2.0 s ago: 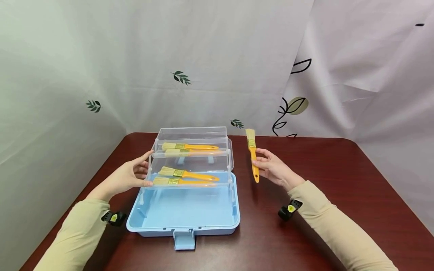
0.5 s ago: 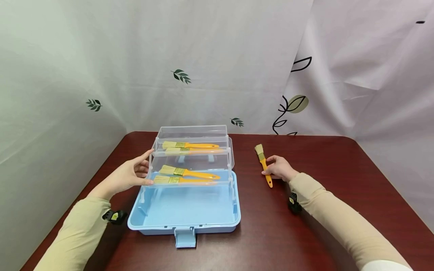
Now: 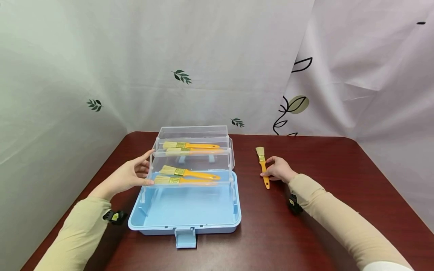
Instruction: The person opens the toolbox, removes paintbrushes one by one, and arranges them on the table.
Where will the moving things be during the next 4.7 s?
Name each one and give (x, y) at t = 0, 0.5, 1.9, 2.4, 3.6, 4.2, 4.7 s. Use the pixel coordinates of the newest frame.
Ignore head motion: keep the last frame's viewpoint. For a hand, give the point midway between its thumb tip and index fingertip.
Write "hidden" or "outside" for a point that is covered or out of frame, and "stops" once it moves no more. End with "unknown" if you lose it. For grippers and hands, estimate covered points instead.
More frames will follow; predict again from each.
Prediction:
right hand: (262, 170) (263, 167) (247, 162) (234, 147) (198, 141) (197, 145) (197, 148)

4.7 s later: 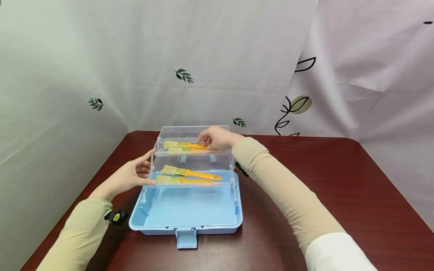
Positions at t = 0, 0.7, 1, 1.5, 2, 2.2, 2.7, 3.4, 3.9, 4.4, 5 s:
yellow-handled paintbrush: (195, 150) (195, 150) (197, 150) (197, 149) (197, 148) (198, 147) (196, 145) (195, 134) (203, 125) (212, 128) (223, 143)
right hand: (198, 148) (201, 148) (201, 148) (203, 147) (203, 147) (202, 148) (200, 148) (198, 140) (201, 129) (209, 130) (221, 146)

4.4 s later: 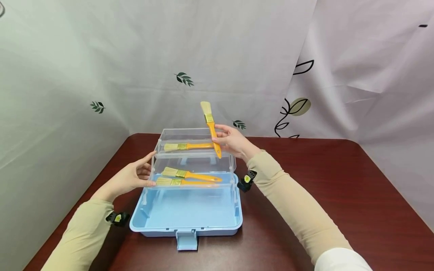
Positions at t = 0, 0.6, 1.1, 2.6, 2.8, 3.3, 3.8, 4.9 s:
yellow-handled paintbrush: (212, 129) (222, 144) (244, 156) (273, 164) (275, 164) (278, 164) (278, 164) (275, 168)
right hand: (209, 132) (221, 147) (241, 158) (271, 165) (272, 164) (277, 164) (277, 165) (273, 171)

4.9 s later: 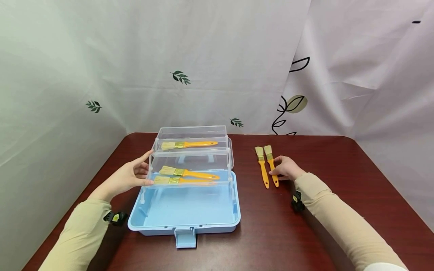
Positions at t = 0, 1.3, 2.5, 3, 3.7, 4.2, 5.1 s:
right hand: (270, 169) (273, 168) (258, 167) (249, 155) (229, 132) (209, 130) (198, 140)

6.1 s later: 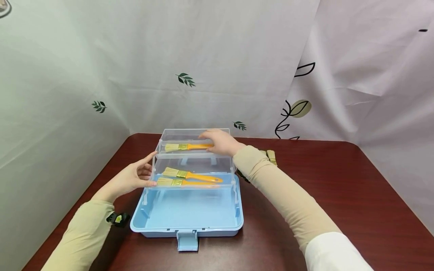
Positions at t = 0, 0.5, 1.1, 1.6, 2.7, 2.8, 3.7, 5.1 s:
yellow-handled paintbrush: (193, 147) (192, 147) (193, 148) (193, 149) (194, 149) (194, 148) (193, 143) (200, 128)
right hand: (199, 145) (197, 148) (197, 148) (197, 147) (198, 151) (199, 151) (196, 147) (200, 135)

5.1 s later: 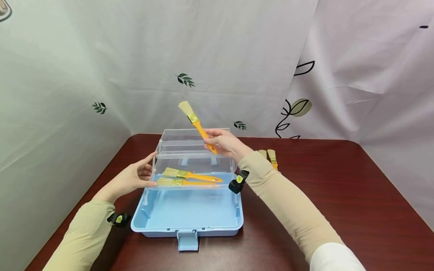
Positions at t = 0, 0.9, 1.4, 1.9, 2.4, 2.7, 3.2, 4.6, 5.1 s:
yellow-handled paintbrush: (199, 128) (216, 135) (229, 145) (245, 153) (266, 156) (279, 158) (289, 164) (288, 170) (287, 170)
right hand: (200, 135) (217, 142) (227, 149) (243, 156) (265, 159) (278, 161) (287, 167) (286, 173) (287, 174)

